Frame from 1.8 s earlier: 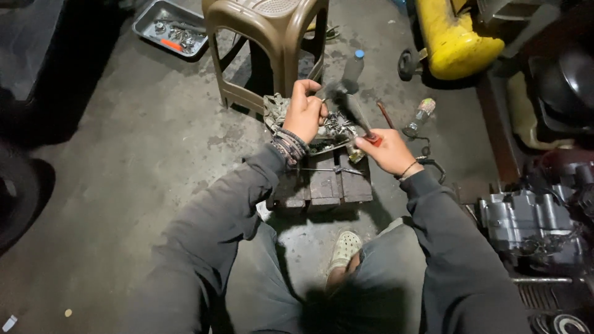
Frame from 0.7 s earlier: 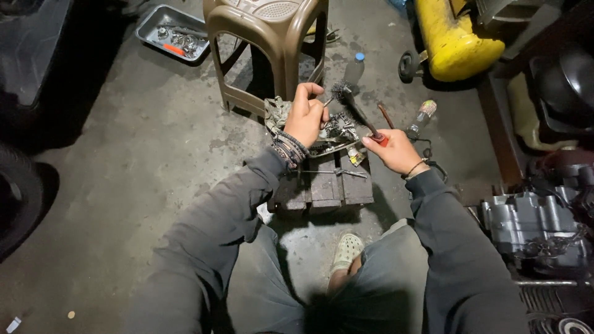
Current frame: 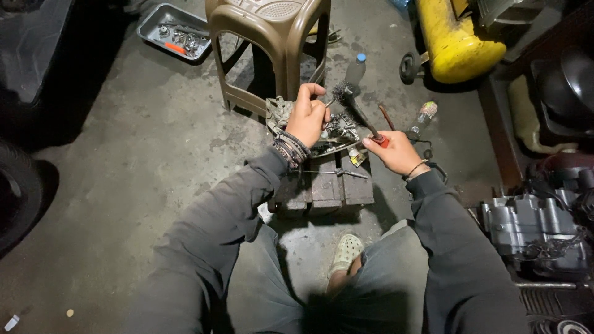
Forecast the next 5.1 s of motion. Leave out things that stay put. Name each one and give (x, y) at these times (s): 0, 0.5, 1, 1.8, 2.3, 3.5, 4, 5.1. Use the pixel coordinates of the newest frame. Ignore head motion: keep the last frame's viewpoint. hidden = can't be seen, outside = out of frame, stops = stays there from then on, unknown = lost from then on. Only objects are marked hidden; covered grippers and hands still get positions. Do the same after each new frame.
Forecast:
wire brush with red handle: (362, 116) (362, 117) (362, 117) (366, 115) (363, 115) (366, 114) (370, 115) (375, 114)

